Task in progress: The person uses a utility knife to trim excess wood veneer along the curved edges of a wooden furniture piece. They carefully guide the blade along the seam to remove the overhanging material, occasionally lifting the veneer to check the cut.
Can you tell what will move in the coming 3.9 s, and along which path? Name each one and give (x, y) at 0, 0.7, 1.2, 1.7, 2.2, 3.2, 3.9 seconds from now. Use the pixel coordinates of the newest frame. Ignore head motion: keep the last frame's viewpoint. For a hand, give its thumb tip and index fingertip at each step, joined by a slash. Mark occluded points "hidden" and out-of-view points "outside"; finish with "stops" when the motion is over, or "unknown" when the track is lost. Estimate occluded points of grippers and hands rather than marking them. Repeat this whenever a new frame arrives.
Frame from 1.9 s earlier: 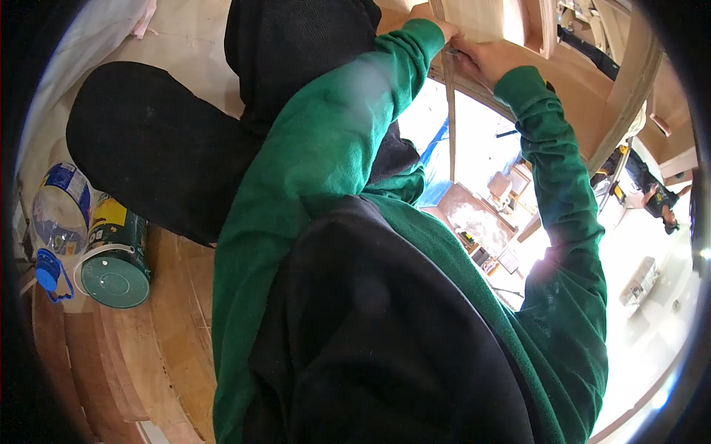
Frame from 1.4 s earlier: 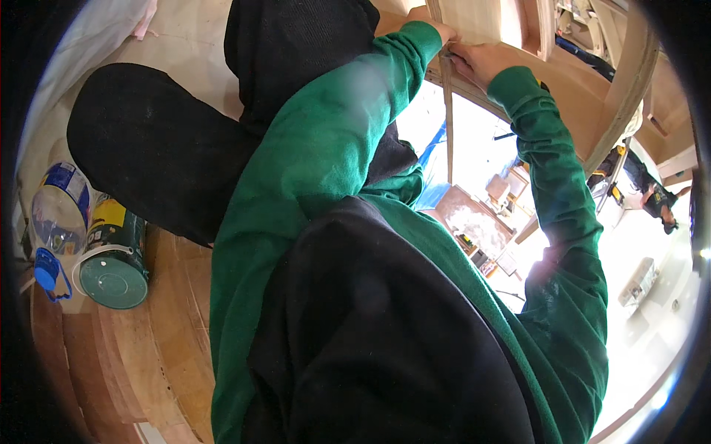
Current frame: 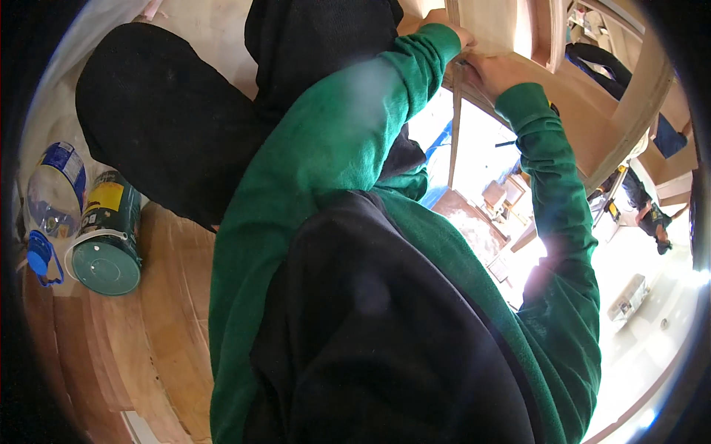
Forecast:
right hand: (468, 68)/(469, 60) (469, 67)/(471, 62) (468, 66)/(469, 61) (468, 68)/(472, 65) (471, 69)/(472, 63) (467, 72)/(469, 65) (469, 81)/(473, 75)

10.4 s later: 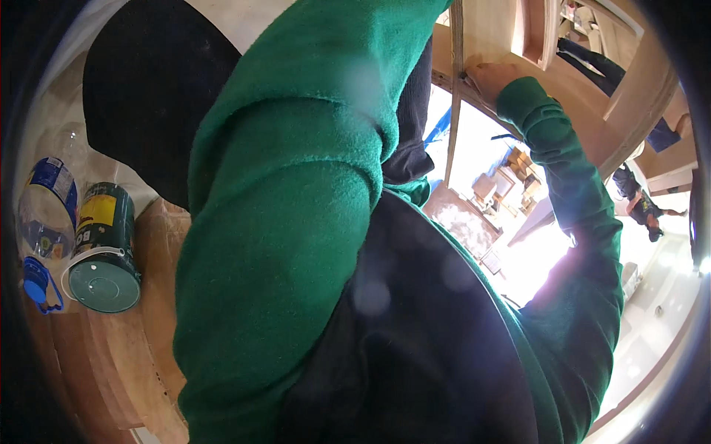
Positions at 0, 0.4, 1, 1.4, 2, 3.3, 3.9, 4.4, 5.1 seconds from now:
yellow utility knife: (464, 75) (549, 95) (512, 135) (457, 189) (464, 127) (463, 28) stops
right hand: (471, 77)/(476, 71) (471, 76)/(479, 77) (423, 165)/(426, 156) (464, 204)/(448, 204) (464, 146)/(453, 128) (470, 38)/(471, 33) (469, 32)/(474, 31) (464, 31)/(469, 29) (466, 33)/(472, 38)

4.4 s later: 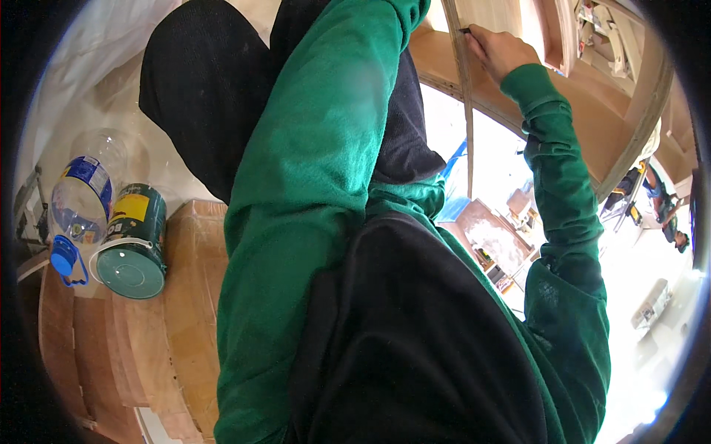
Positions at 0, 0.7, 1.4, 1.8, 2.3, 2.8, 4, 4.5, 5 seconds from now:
right hand: (468, 38)/(474, 35) (471, 40)/(479, 44) (467, 40)/(475, 41) (473, 45)/(480, 45) (473, 46)/(479, 45) (471, 45)/(478, 45) (472, 47)/(482, 53) (471, 47)/(479, 50) (472, 49)/(476, 50)

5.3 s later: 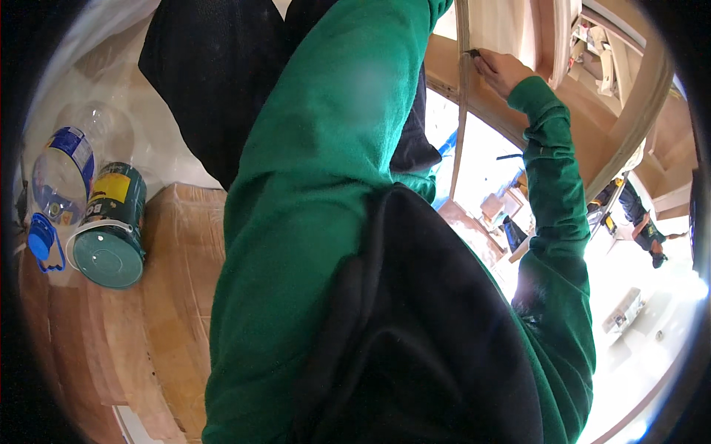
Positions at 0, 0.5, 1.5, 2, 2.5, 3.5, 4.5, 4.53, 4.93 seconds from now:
yellow utility knife: (474, 53) (478, 57) (477, 60) (471, 58) (475, 69) (560, 108) (471, 46) stops
left hand: outside outside outside outside outside (441, 49)/(436, 44) outside outside outside
right hand: (476, 59)/(481, 61) (479, 62)/(483, 62) (481, 65)/(483, 64) (474, 66)/(477, 64) (478, 73)/(483, 74) (572, 95)/(568, 78) (478, 56)/(477, 48) stops

